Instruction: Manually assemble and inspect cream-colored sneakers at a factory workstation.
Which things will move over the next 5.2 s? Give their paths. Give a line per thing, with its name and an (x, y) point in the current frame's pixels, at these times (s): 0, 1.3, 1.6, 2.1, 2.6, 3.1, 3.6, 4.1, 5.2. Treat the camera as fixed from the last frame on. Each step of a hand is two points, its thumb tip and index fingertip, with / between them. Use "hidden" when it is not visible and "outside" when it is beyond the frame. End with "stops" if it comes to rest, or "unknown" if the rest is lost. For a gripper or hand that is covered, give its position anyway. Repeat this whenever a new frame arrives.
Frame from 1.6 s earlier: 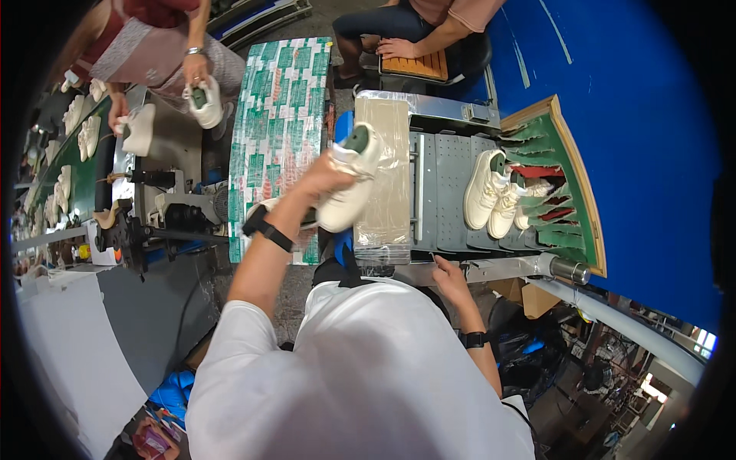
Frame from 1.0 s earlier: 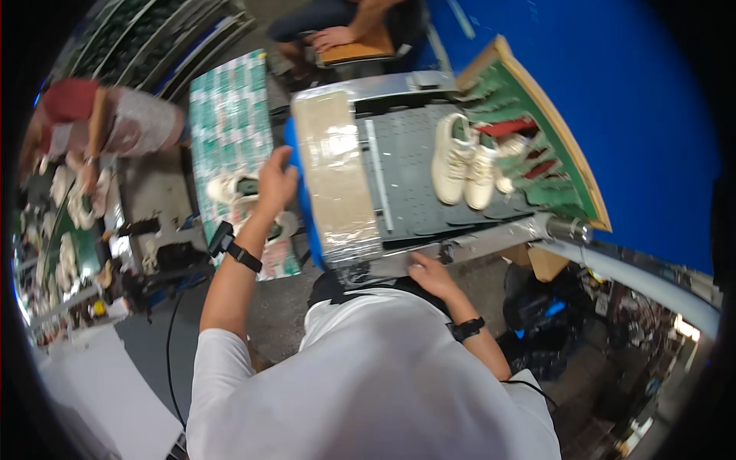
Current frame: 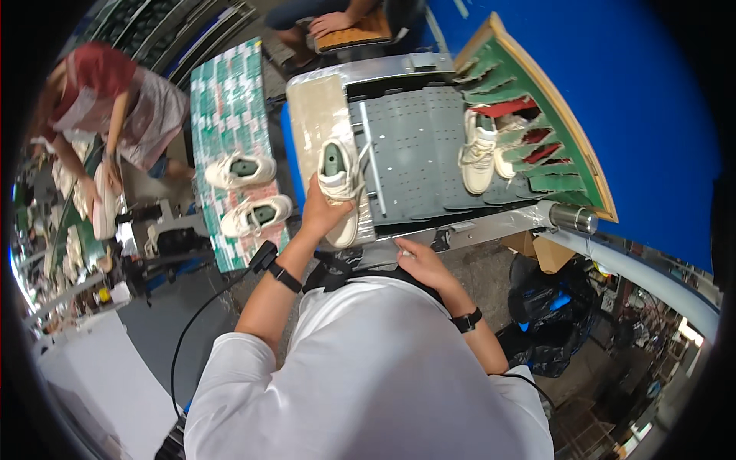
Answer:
cream sneaker: (338, 192) (335, 190) (335, 193) (335, 195) (332, 194) (337, 193) (259, 115) (243, 126) (234, 138)
cream sneaker: (478, 152) (478, 152) (478, 152) (478, 152) (478, 152) (478, 152) (478, 152) (478, 152) (449, 150)
small pointed hand tool: (403, 251) (342, 265) (355, 203) (355, 222) (351, 217) (417, 223) (425, 247) (436, 262) (453, 282)
left hand: (352, 200)/(326, 172) (338, 170)/(334, 149) (339, 176)/(334, 150) (338, 174)/(333, 150) (334, 175)/(330, 151) (353, 188)/(316, 156) (254, 132)/(254, 101) (243, 136)/(241, 112) (453, 149)/(441, 139)
right hand: (400, 258)/(399, 241) (333, 260)/(313, 247) (354, 222)/(352, 184) (360, 245)/(360, 211) (346, 228)/(340, 201) (409, 226)/(416, 207) (420, 254)/(427, 237) (429, 267)/(435, 250) (450, 284)/(452, 271)

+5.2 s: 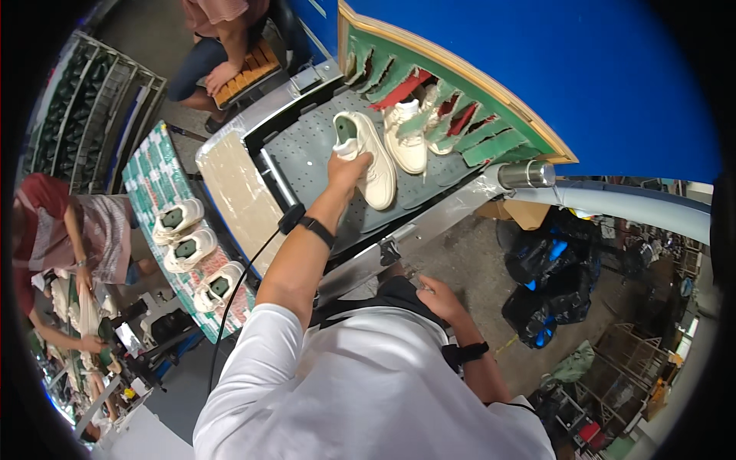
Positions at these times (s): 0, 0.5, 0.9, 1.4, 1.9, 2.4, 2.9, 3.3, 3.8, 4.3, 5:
cream sneaker: (366, 159) (271, 248) (239, 271) (257, 254) (261, 251) (272, 249) (259, 260) (260, 258) stops
small pointed hand tool: (423, 286) (361, 282) (328, 270) (274, 259) (285, 251) (303, 254) (294, 261) (296, 245) (292, 266) (281, 268) (345, 241)
left hand: (372, 155)/(360, 147) (284, 246)/(260, 243) (229, 231)/(244, 223) (266, 221)/(248, 193) (274, 222)/(251, 192) (286, 219)/(275, 214) (270, 234)/(252, 237) (270, 231)/(232, 192) (268, 231)/(246, 199) (271, 227)/(245, 194) (245, 250)/(237, 227)
right hand: (419, 290)/(419, 275) (356, 292)/(355, 272) (322, 281)/(318, 257) (282, 274)/(262, 243) (295, 267)/(280, 235) (310, 272)/(300, 239) (299, 277)/(287, 245) (307, 260)/(292, 228) (295, 274)/(281, 242) (296, 280)/(274, 253) (338, 251)/(337, 227)

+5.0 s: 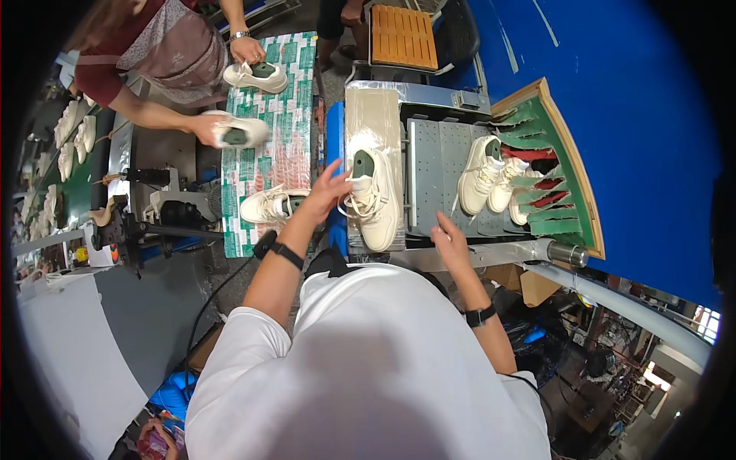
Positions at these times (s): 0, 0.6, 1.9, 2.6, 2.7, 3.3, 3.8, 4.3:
cream sneaker: (373, 199) (381, 197) (260, 162) stops
cream sneaker: (480, 176) (480, 176) (486, 167) (397, 193) (391, 195) (375, 192) (390, 195) (384, 198)
small pointed hand tool: (440, 228) (417, 243) (453, 286) (430, 269) (427, 268) (414, 240) (400, 213) (389, 204)
left hand: (352, 184)/(341, 162) (388, 190)/(371, 169) (482, 190)/(463, 162) (406, 197)/(386, 176) (397, 202)/(375, 180) (370, 195)/(364, 191) (358, 152)/(354, 151) (388, 175)/(390, 147)
right hand: (434, 231)/(437, 214) (414, 249)/(417, 233) (449, 289)/(450, 277) (430, 274)/(426, 259) (426, 272)/(423, 255) (389, 231)/(385, 193) (398, 229)/(393, 198) (394, 224)/(387, 189)

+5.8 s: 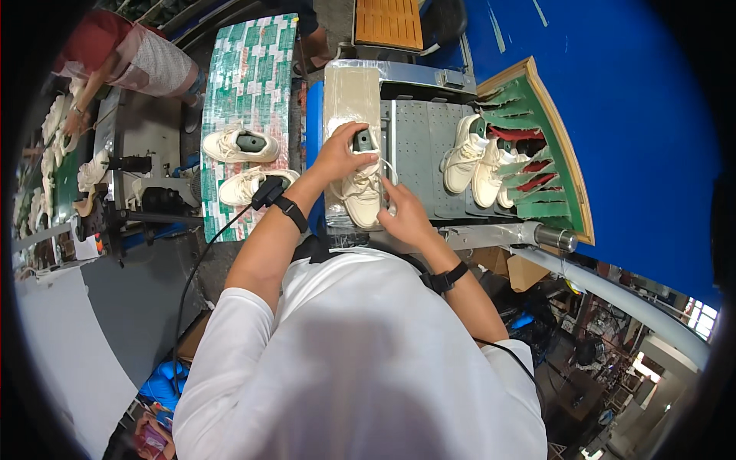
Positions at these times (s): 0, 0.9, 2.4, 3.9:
cream sneaker: (363, 178) (362, 178) (360, 178) (320, 102)
small pointed hand tool: (388, 198) (383, 189) (375, 193) (399, 223)
left hand: (373, 158)/(365, 125) (373, 158)/(365, 126) (372, 160)/(366, 128) (323, 115)/(305, 87)
right hand: (383, 209)/(385, 178) (385, 207)/(381, 174) (380, 212)/(375, 177) (401, 223)/(399, 209)

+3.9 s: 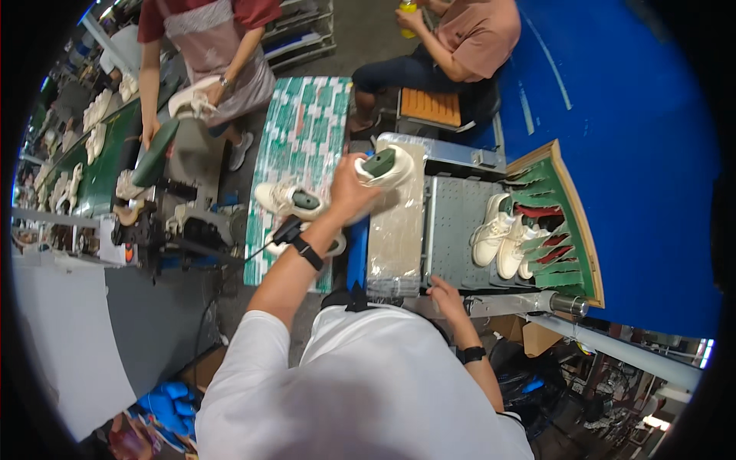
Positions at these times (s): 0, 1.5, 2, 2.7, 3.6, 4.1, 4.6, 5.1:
cream sneaker: (378, 176) (316, 181) stops
cream sneaker: (492, 230) (494, 224) (402, 235) stops
small pointed hand tool: (431, 290) (460, 329) (426, 297) (405, 244) (409, 254) (412, 254) (419, 263) (422, 275)
left hand: (378, 187)/(365, 159) (485, 231)/(476, 222) (392, 255)/(377, 235) (405, 222)/(404, 192) stops
right hand: (434, 290)/(432, 278) (460, 333)/(456, 322) (425, 302)/(421, 290) (408, 266)/(405, 231) (406, 261)/(400, 239) (405, 251)/(402, 245) (407, 275)/(407, 250) (419, 285)/(428, 255)

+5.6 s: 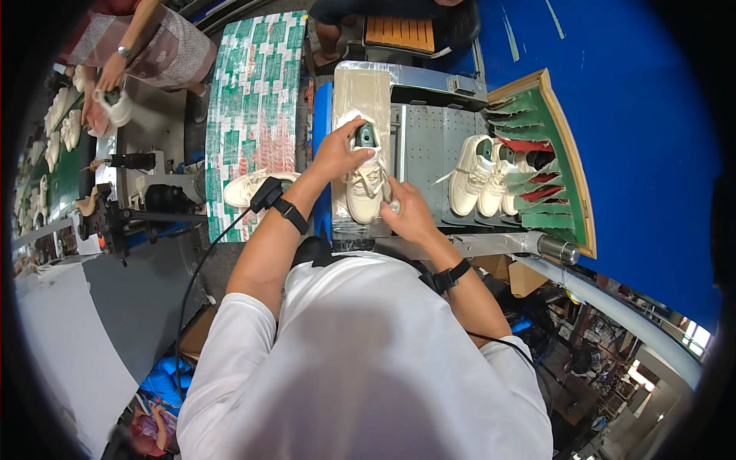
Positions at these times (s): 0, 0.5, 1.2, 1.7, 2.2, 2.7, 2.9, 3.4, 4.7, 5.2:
cream sneaker: (366, 172) (367, 172) (365, 175) (363, 174) (346, 162) (252, 148) stops
cream sneaker: (470, 176) (470, 176) (470, 176) (470, 176) (470, 176) (470, 176) (470, 176) (477, 173) (366, 188) (367, 185)
small pointed hand tool: (392, 200) (390, 216) (372, 196) (401, 187) (420, 220) (402, 228) (408, 238) (441, 273) (389, 212) (371, 208)
left hand: (373, 154)/(364, 123) (373, 154)/(366, 123) (375, 156)/(367, 125) (369, 156)/(349, 122) (351, 148)/(330, 124) (249, 155)/(251, 128) (289, 135)/(288, 111) (477, 186)/(463, 159) (331, 126)/(345, 119) (376, 163)/(370, 129)
right hand: (384, 207)/(391, 178) (386, 232)/(394, 200) (369, 211)/(375, 178) (398, 202)/(400, 183) (418, 222)/(420, 208) (402, 233)/(404, 222) (404, 241)/(406, 231) (440, 278)/(438, 269) (381, 223)/(387, 189) (367, 194)/(353, 185)

